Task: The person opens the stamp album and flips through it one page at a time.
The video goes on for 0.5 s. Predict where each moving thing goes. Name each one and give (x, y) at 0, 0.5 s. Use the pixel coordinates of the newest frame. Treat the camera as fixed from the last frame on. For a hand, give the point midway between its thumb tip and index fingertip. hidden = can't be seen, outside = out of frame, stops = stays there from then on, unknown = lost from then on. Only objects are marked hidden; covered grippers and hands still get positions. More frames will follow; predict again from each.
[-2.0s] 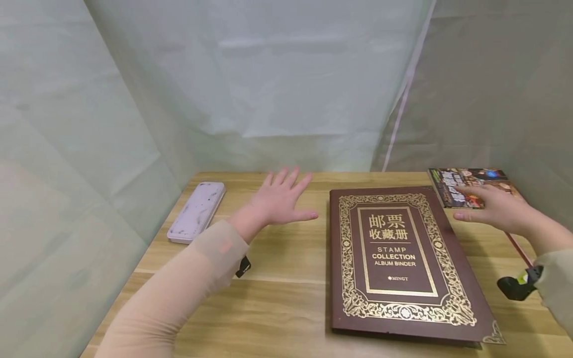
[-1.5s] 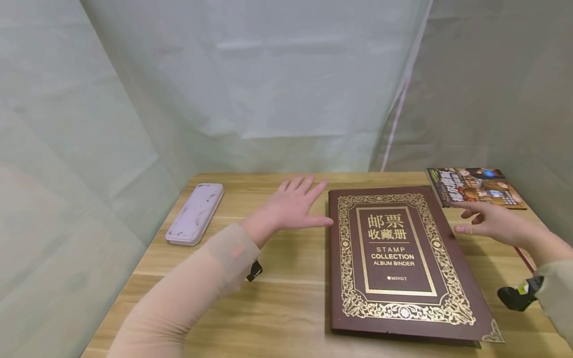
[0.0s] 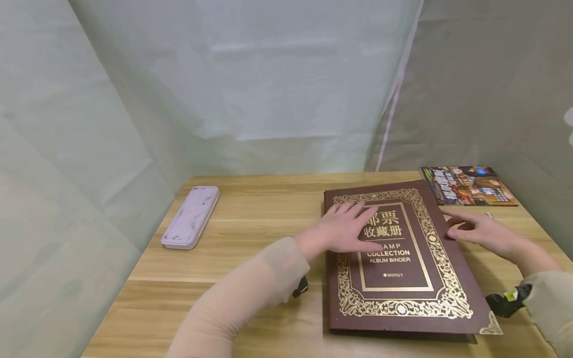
right hand: (436, 221) (438, 207)

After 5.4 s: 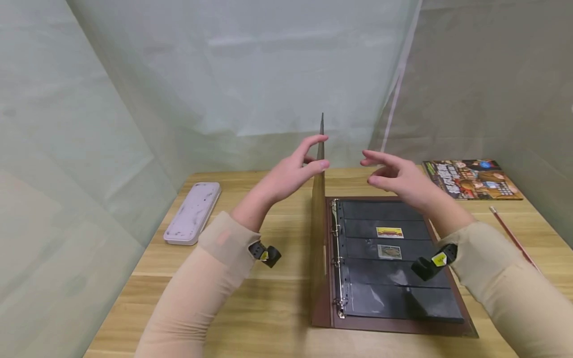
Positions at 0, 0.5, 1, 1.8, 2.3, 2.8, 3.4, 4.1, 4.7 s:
maroon stamp album binder: (363, 255) (360, 255) (357, 255) (354, 255) (350, 255) (348, 255) (342, 254) (332, 253) (326, 253)
left hand: (319, 148) (311, 150) (304, 150) (294, 151) (285, 152) (280, 153) (266, 155) (235, 165) (214, 180)
right hand: (356, 164) (371, 170) (386, 179) (408, 196) (416, 209) (421, 222) (418, 228) (416, 234) (415, 234)

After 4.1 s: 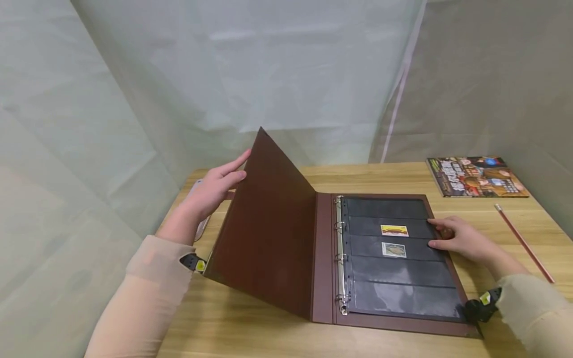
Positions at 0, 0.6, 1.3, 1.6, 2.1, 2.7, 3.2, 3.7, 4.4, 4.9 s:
left hand: (238, 162) (217, 177) (210, 194) (208, 198) (208, 206) (209, 217) (213, 226) (215, 229) (215, 234) (215, 234)

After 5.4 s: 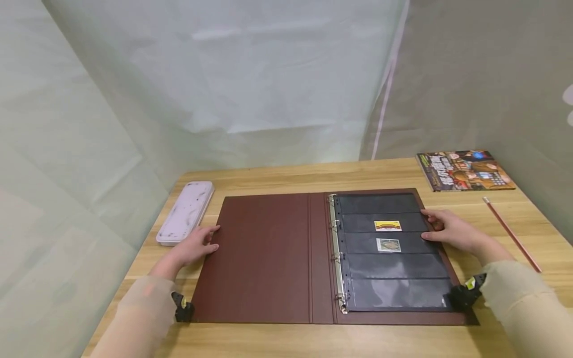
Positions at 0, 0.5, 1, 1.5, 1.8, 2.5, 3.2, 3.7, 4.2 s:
right hand: (412, 223) (413, 220) (414, 218) (417, 217) (418, 214) (420, 204) (417, 193) (410, 182) (403, 179)

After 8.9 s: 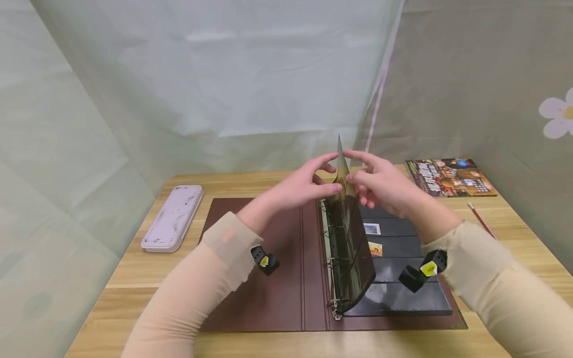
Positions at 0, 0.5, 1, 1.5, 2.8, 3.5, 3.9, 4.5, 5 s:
left hand: (331, 168) (333, 167) (334, 168) (331, 166) (312, 171) (301, 174) (296, 175) stops
right hand: (336, 164) (334, 165) (334, 169) (330, 166) (338, 169) (369, 180) (384, 191) (395, 210) (396, 231)

